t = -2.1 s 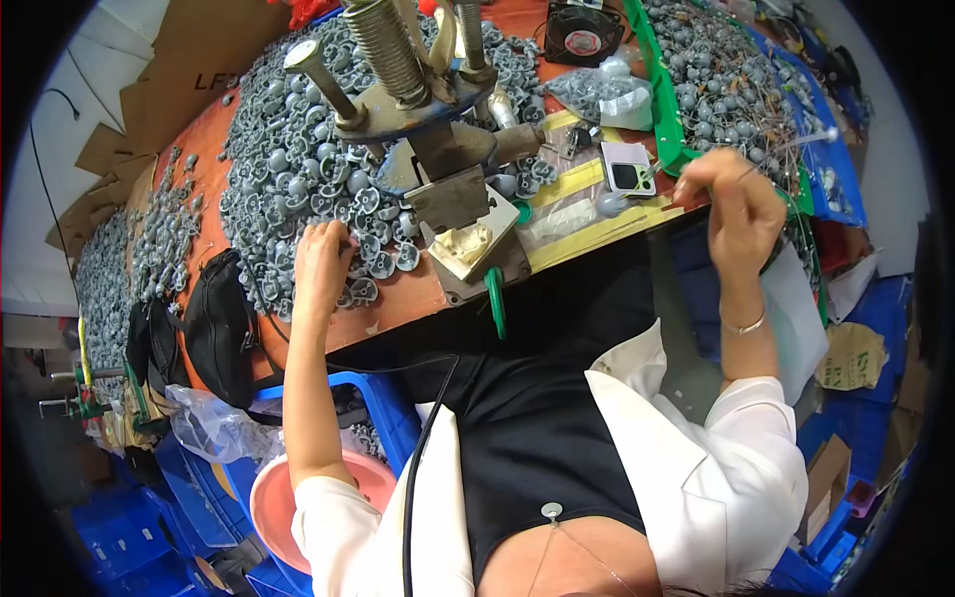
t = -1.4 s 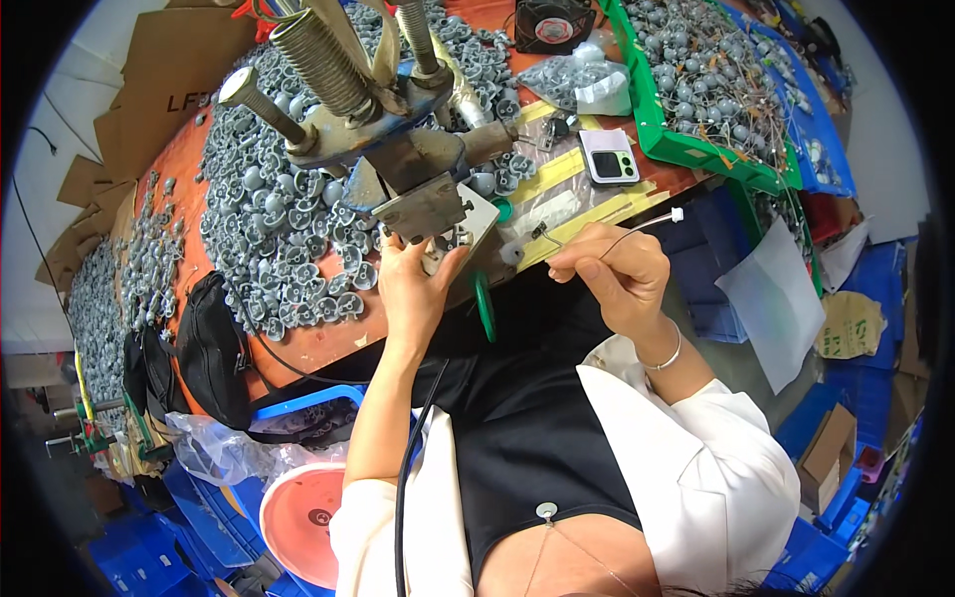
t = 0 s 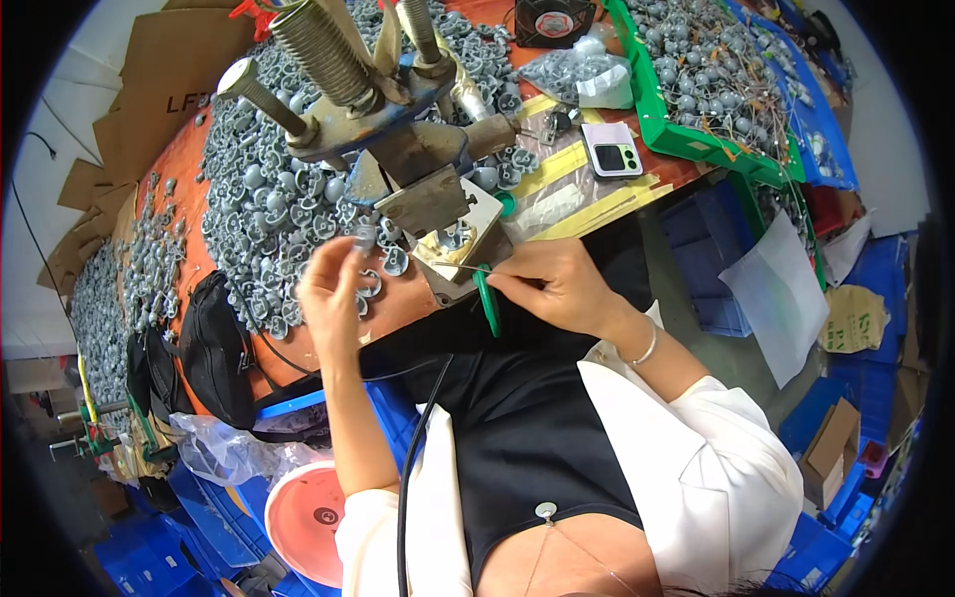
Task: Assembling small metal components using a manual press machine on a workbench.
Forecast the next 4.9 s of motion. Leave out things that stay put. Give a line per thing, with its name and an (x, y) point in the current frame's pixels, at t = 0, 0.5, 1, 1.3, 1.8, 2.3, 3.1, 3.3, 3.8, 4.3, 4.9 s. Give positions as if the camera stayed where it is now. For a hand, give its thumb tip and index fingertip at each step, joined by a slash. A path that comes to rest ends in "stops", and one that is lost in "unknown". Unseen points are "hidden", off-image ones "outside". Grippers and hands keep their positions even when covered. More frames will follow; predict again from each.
wire with gray ball and white connector: (497, 276) (483, 282) (478, 282) (468, 265) (458, 259) (478, 261) (501, 274) (463, 284) hidden hidden hidden
wire with gray ball and white connector: hidden hidden hidden hidden hidden hidden hidden hidden outside (664, 203) (656, 226)
gray plastic half-shell: (363, 243) (434, 264) (462, 265) (463, 266) (447, 245) (452, 240) (488, 267) (410, 255) hidden hidden hidden
left hand: (360, 251)/(357, 238) (428, 282)/(425, 260) (456, 298)/(454, 265) (362, 285)/(351, 258) (446, 266)/(435, 249) (453, 257)/(444, 242) (505, 297)/(512, 312) (343, 271)/(363, 277) (381, 305)/(325, 267) (362, 274)/(321, 232) (346, 289)/(336, 286)
right hand: (500, 280)/(505, 276) (493, 285)/(508, 287) (480, 268)/(474, 281) (478, 258)/(478, 255) (466, 257)/(470, 252) (505, 115)/(499, 117) outside (696, 8)/(694, 5) outside (730, 191)/(712, 179) (636, 223)/(607, 219)

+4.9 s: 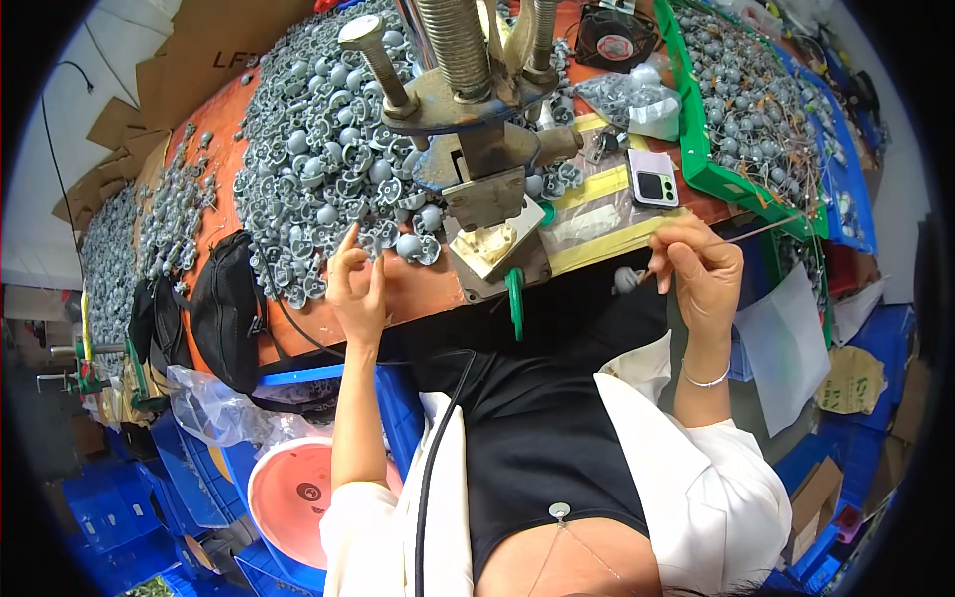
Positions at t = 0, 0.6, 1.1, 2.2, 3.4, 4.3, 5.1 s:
gold-wrapped press lever with red knob: (548, 101) (548, 101) (548, 101) (548, 101) (548, 101) (548, 101) (658, 289)
wire with gray ball and white connector: (701, 246) (691, 254) (655, 265) (533, 282) (523, 266) (505, 245) (530, 243)
gray plastic half-shell: (366, 243) (466, 236) (496, 233) (496, 234) (496, 234) hidden hidden
gray plastic half-shell: hidden hidden hidden (391, 242) (518, 253) (493, 230) (513, 234)
left hand: (381, 261)/(373, 256) (466, 238)/(461, 224) (503, 241)/(484, 216) (400, 246)/(390, 231) (511, 282)/(514, 263) (492, 249)/(481, 234) (506, 251)/(504, 237)
right hand: (685, 240)/(658, 233) (698, 252)/(627, 275) (650, 270)/(619, 289) (544, 287)/(547, 284) (529, 260)/(530, 278) (514, 245)/(525, 242) (611, 326)/(639, 282)

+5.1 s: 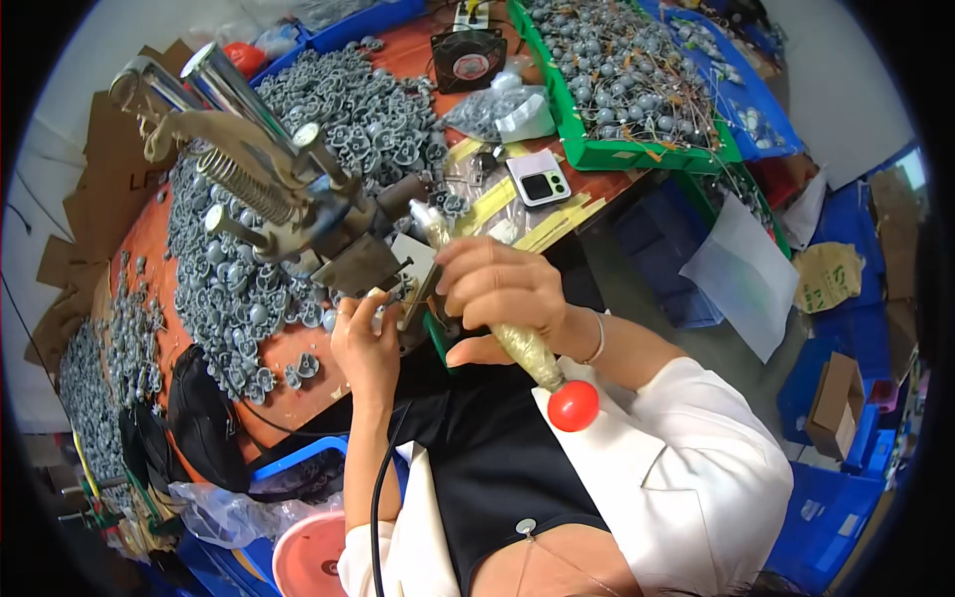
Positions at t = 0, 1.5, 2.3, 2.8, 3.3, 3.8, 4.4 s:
gold-wrapped press lever with red knob: (495, 313) hidden (382, 166) stops
wire with gray ball and white connector: hidden outside (635, 5) outside (515, 248) (467, 326) (399, 317)
gray plastic half-shell: hidden hidden (234, 302) (273, 322) (385, 295) stops
left hand: (395, 308)/(387, 297) (216, 328)/(198, 321) (244, 306)/(227, 289) (283, 324)/(263, 316) (392, 309)/(367, 296) (244, 322)/(231, 316) (329, 324)/(325, 302)
right hand: (442, 368)/(459, 320) outside (640, 10)/(631, 8) outside (608, 168)/(564, 154) (470, 341)/(480, 343) (411, 323)/(427, 325)

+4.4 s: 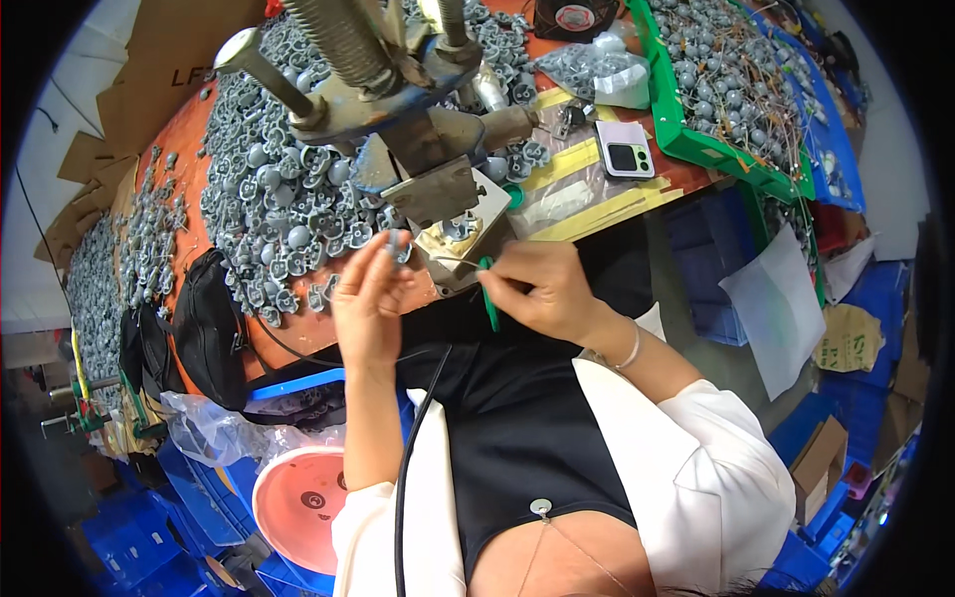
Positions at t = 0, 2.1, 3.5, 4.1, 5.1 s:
wire with gray ball and white connector: (476, 266) (488, 250) hidden hidden hidden
wire with gray ball and white connector: hidden hidden hidden (720, 134) (514, 307)
gray plastic half-shell: (397, 243) (456, 232) hidden hidden hidden
gray plastic half-shell: hidden hidden hidden (248, 244) (452, 236)
left hand: (384, 256)/(383, 230) (455, 252)/(446, 229) (122, 286)/(117, 279) (258, 228)/(250, 223) (412, 247)/(397, 224)
right hand: (489, 275)/(507, 281) (490, 194)/(490, 181) (772, 1)/(760, 1) (834, 96)/(797, 82) (538, 342)/(545, 347)

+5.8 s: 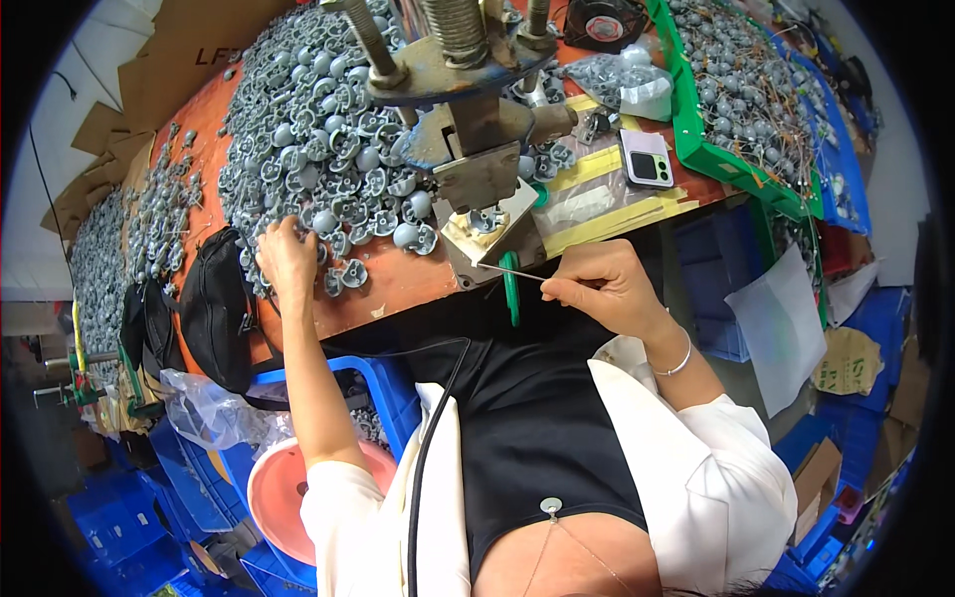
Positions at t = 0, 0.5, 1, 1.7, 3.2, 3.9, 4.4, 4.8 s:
gold-wrapped press lever with red knob: (543, 79) (543, 79) (543, 79) (543, 79) (543, 79) (644, 258) (544, 84) (544, 84)
wire with gray ball and white connector: (534, 278) (513, 260) (507, 251) (511, 254) (510, 228) (536, 231) (447, 247) hidden
gray plastic half-shell: (303, 228) (350, 208) (457, 232) (492, 249) (501, 210) (522, 214) (386, 234) hidden
left hand: (308, 234)/(298, 224) (355, 220)/(348, 213) (433, 235)/(468, 246) (471, 240)/(490, 261) (490, 230)/(486, 212) (505, 233)/(500, 209) (321, 224)/(344, 226) (227, 225)/(215, 216)
right hand: (550, 290)/(559, 297) (530, 263)/(535, 257) (521, 256)/(534, 257) (526, 255)/(534, 250) (516, 230)/(527, 227) (651, 306)/(674, 249) (728, 83)/(742, 83) (750, 63)/(752, 64)

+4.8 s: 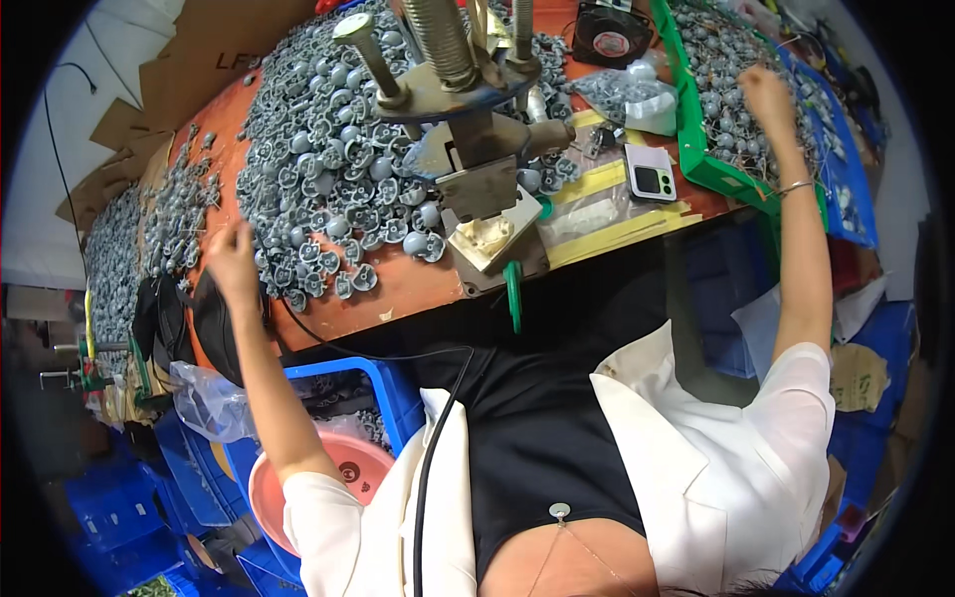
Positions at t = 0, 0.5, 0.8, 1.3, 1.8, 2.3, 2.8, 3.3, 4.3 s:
wire with gray ball and white connector: hidden (795, 45) (682, 209) (617, 247) (601, 275) (545, 256) (484, 269) (486, 268) (501, 232)
gray plastic half-shell: hidden (310, 208) (334, 195) (478, 232) (488, 227) (488, 227) (488, 227) (488, 227) hidden
gray plastic half-shell: hidden hidden hidden hidden hidden (304, 205) (455, 248) (477, 255) (486, 243)
left hand: (241, 227)/(230, 219) (311, 221)/(303, 195) (327, 204)/(331, 193) (486, 244)/(470, 228) (344, 203)/(342, 192) (312, 210)/(299, 203) (458, 255)/(444, 244) (474, 270)/(466, 233) (484, 258)/(480, 241)
right hand: (743, 72)/(746, 74) (853, 63)/(825, 21) (781, 221)/(737, 192) (620, 242)/(591, 249) (599, 262)/(577, 257) (554, 266)/(542, 267) (490, 270)/(497, 301) (493, 269)/(503, 279) (493, 239)/(496, 227)

